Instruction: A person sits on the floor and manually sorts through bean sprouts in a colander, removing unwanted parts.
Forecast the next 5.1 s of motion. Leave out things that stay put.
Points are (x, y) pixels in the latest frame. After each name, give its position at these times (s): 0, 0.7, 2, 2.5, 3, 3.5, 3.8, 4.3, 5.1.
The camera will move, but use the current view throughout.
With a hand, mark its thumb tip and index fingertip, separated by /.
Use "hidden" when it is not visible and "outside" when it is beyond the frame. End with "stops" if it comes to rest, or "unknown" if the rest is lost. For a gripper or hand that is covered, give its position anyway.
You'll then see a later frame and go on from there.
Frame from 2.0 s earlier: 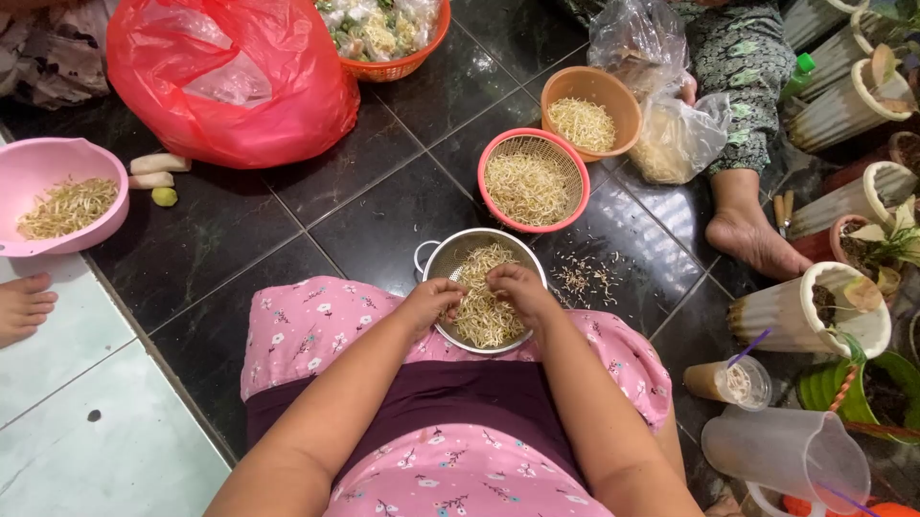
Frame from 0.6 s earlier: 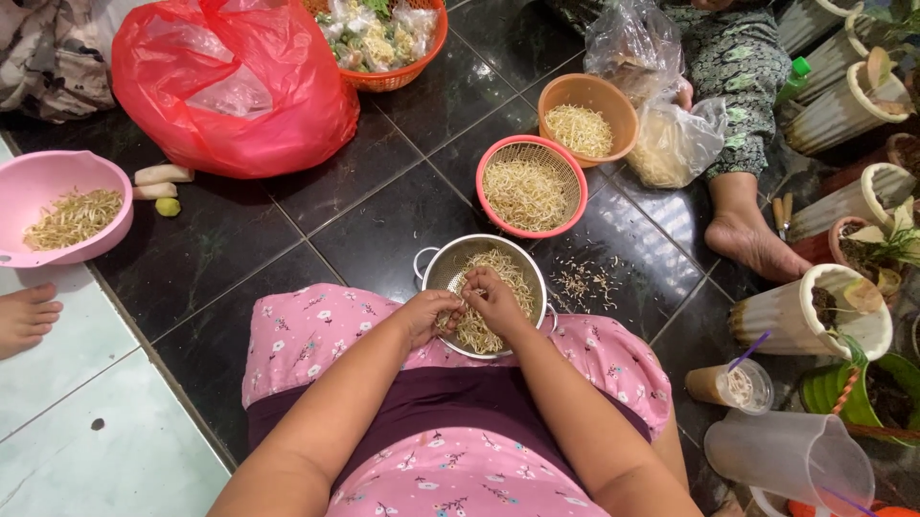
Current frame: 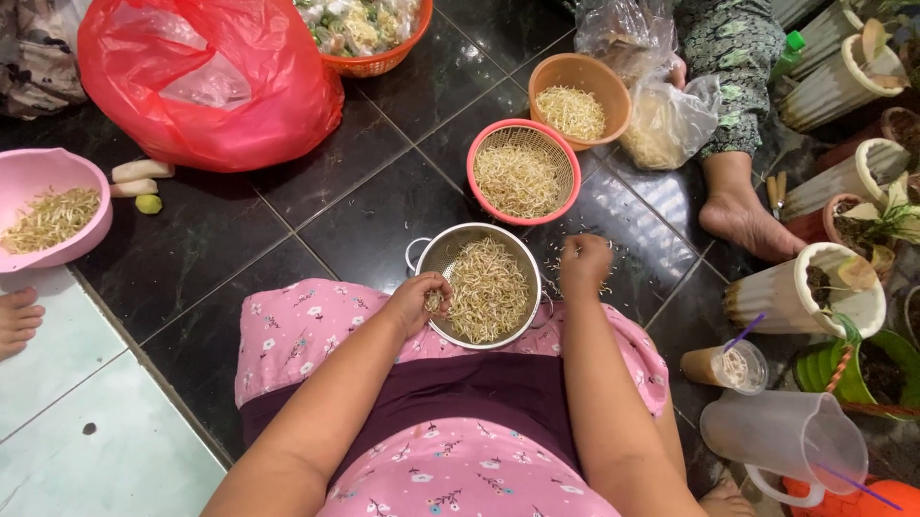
left hand: (441, 279)/(448, 284) (438, 279)/(445, 280) (456, 299)/(456, 295) (454, 302)/(455, 300) (443, 281)/(446, 289) (444, 284)/(450, 288) (446, 285)/(451, 287) (452, 293)/(456, 287) (458, 298)/(457, 295)
right hand: (571, 241)/(569, 242) (484, 278)/(481, 275) (455, 287)/(455, 289) (473, 272)/(472, 270) (513, 269)/(512, 264) (482, 287)/(484, 283) (479, 295)/(479, 283) (468, 283)/(469, 280) (460, 285)/(462, 289)

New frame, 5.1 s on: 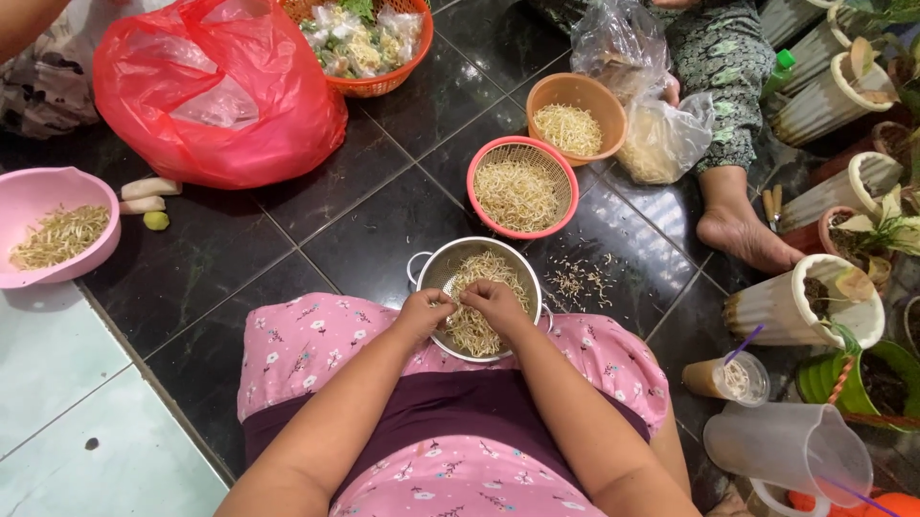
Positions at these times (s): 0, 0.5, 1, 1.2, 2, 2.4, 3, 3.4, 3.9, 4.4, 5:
left hand: (457, 309)/(456, 306) (457, 314)/(458, 303) (458, 317)/(457, 309) (457, 316)/(456, 311) (440, 290)/(443, 293) (438, 282)/(443, 290) (442, 281)/(444, 286) (459, 292)/(457, 287) (460, 300)/(457, 296) (458, 302)/(458, 299) (438, 281)/(445, 287)
right hand: (460, 297)/(462, 301) (463, 305)/(466, 307) (464, 314)/(466, 315) (462, 311)/(466, 310) (568, 258)/(568, 261) (561, 267)/(563, 266) (494, 284)/(494, 282) (461, 301)/(464, 294) (461, 292)/(461, 293) (473, 285)/(471, 284) (511, 288)/(506, 278)

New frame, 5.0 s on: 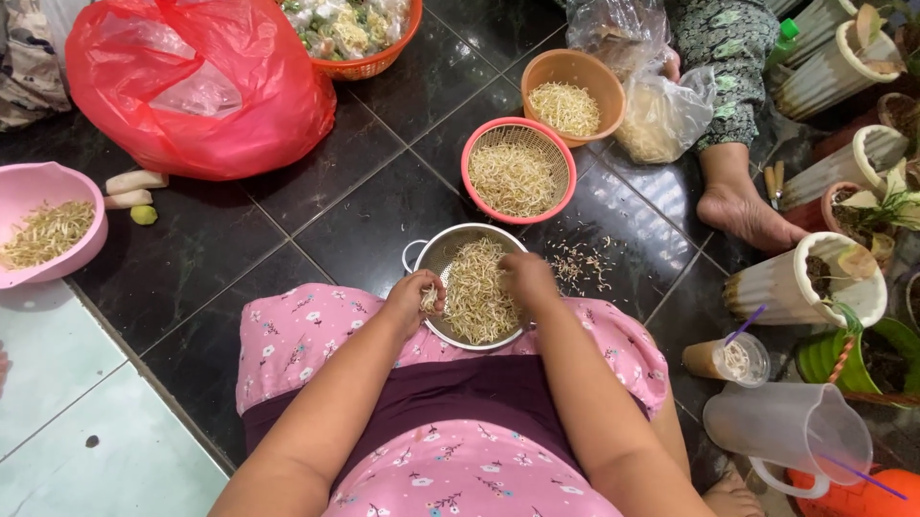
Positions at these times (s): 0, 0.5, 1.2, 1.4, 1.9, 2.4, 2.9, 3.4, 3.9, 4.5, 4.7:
left hand: (431, 275)/(438, 282) (432, 274)/(438, 283) (454, 297)/(453, 288) (454, 297)/(451, 284) (452, 289)/(447, 282) (454, 304)/(455, 297) (458, 309)/(457, 304) (437, 287)/(438, 287) (434, 283)/(442, 289) (441, 286)/(440, 289) (442, 286)/(442, 287)
right hand: (506, 280)/(501, 271) (474, 289)/(474, 285) (465, 277)/(467, 275) (461, 274)/(464, 272) (451, 288)/(452, 284) (456, 290)/(454, 289) (455, 293)/(459, 294) (572, 242)/(573, 236) (488, 277)/(489, 268) (470, 278)/(474, 277) (475, 275)/(473, 275)

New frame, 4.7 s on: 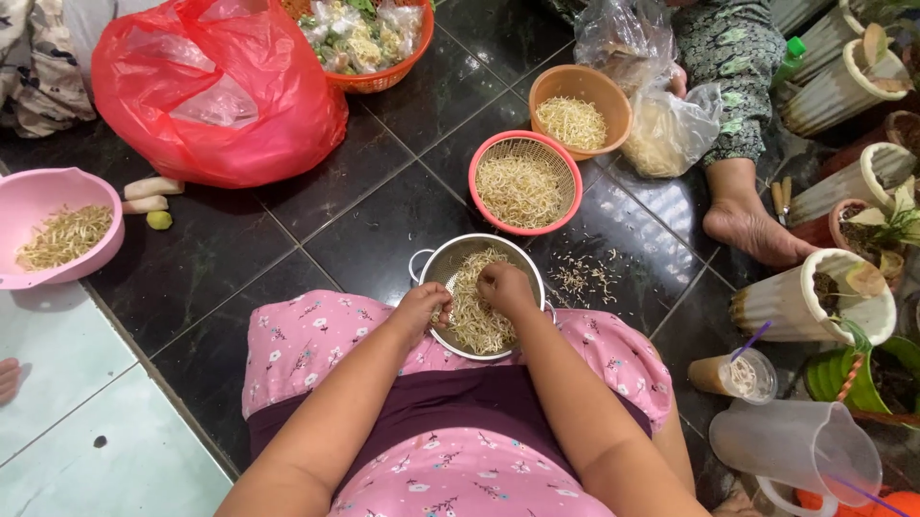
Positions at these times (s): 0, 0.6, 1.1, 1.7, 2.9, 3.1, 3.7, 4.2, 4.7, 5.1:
metal colander of bean sprouts: (482, 296) (482, 296) (482, 296) (482, 296) (482, 296) (490, 290) (485, 271) (489, 292) stops
left hand: (449, 294)/(449, 294) (460, 303)/(456, 299) (459, 307)/(458, 303) (453, 295)/(455, 301) (454, 244)/(445, 228) (434, 257)/(425, 261) (433, 273)/(412, 248) (435, 270)/(418, 264) (437, 283)/(427, 269) (437, 279)/(430, 269)
right hand: (483, 283)/(481, 283) (460, 290)/(458, 292) (461, 296)/(462, 295) (601, 263)/(605, 254) (567, 251)/(576, 248) (543, 277)/(550, 270) (549, 258)/(546, 244) (534, 280)/(537, 269) (496, 287)/(488, 270) (504, 302)/(499, 299)

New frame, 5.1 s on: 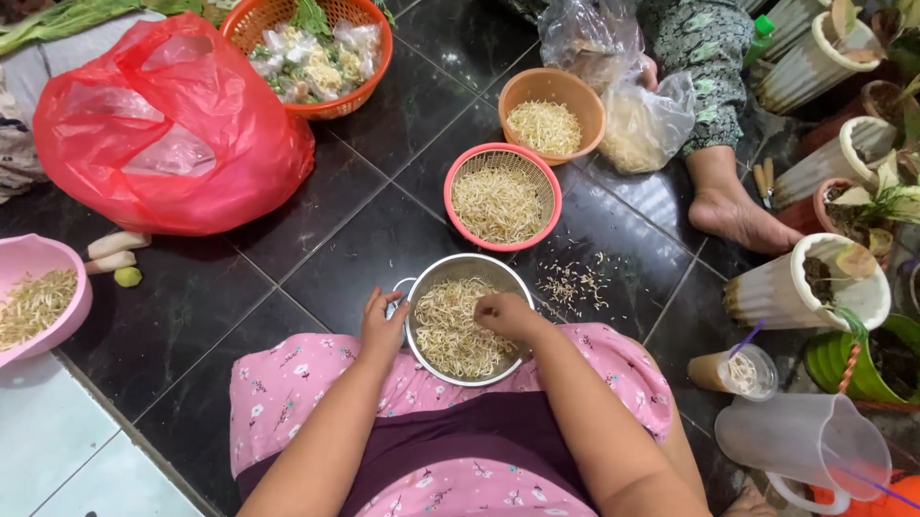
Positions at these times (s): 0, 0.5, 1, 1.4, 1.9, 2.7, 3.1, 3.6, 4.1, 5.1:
left hand: (409, 306)/(403, 296) (408, 309)/(404, 300) (441, 333)/(444, 318) (448, 330)/(447, 327) (449, 334)/(445, 335) (420, 301)/(419, 301) (419, 304)/(418, 304) (421, 315)/(416, 306) (439, 322)/(438, 317) (432, 320)/(430, 310)
right hand: (482, 321)/(477, 319) (470, 306)/(465, 305) (466, 321)/(465, 319) (455, 327)/(456, 325) (455, 328)/(459, 325) (489, 291)/(488, 274) (438, 331)/(439, 314) (452, 322)/(448, 311) (451, 321)/(445, 314) (534, 275)/(532, 270)

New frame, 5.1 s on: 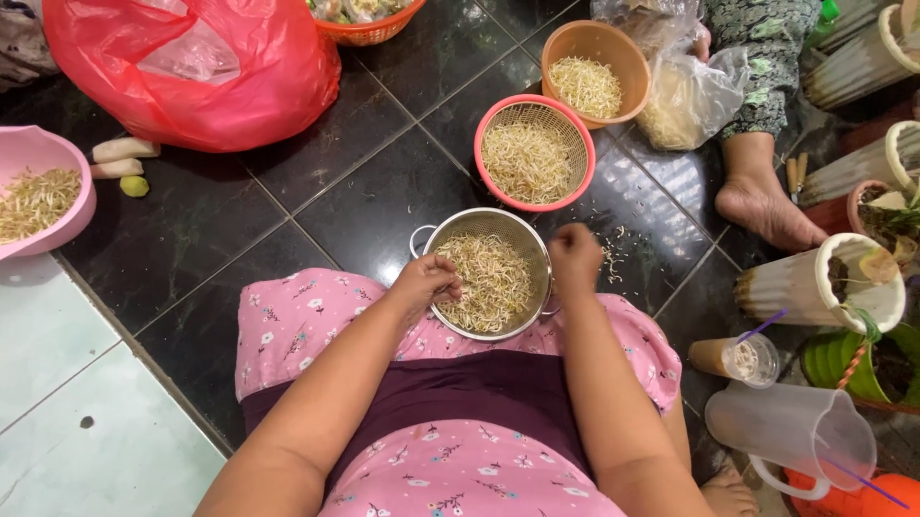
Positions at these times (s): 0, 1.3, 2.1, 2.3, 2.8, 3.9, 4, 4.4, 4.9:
left hand: (454, 275)/(452, 265) (460, 279)/(460, 267) (459, 280)/(459, 274) (427, 243)/(429, 244) (428, 248)/(434, 251) (454, 276)/(451, 268) (454, 277)/(452, 269) (457, 276)/(455, 270) (440, 263)/(443, 261)
right hand: (560, 244)/(559, 238) (474, 278)/(472, 278) (473, 266)/(466, 266) (489, 264)/(487, 263) (455, 279)/(457, 278) (468, 273)/(466, 248) (465, 276)/(465, 246) (464, 275)/(465, 247) (572, 244)/(569, 237)

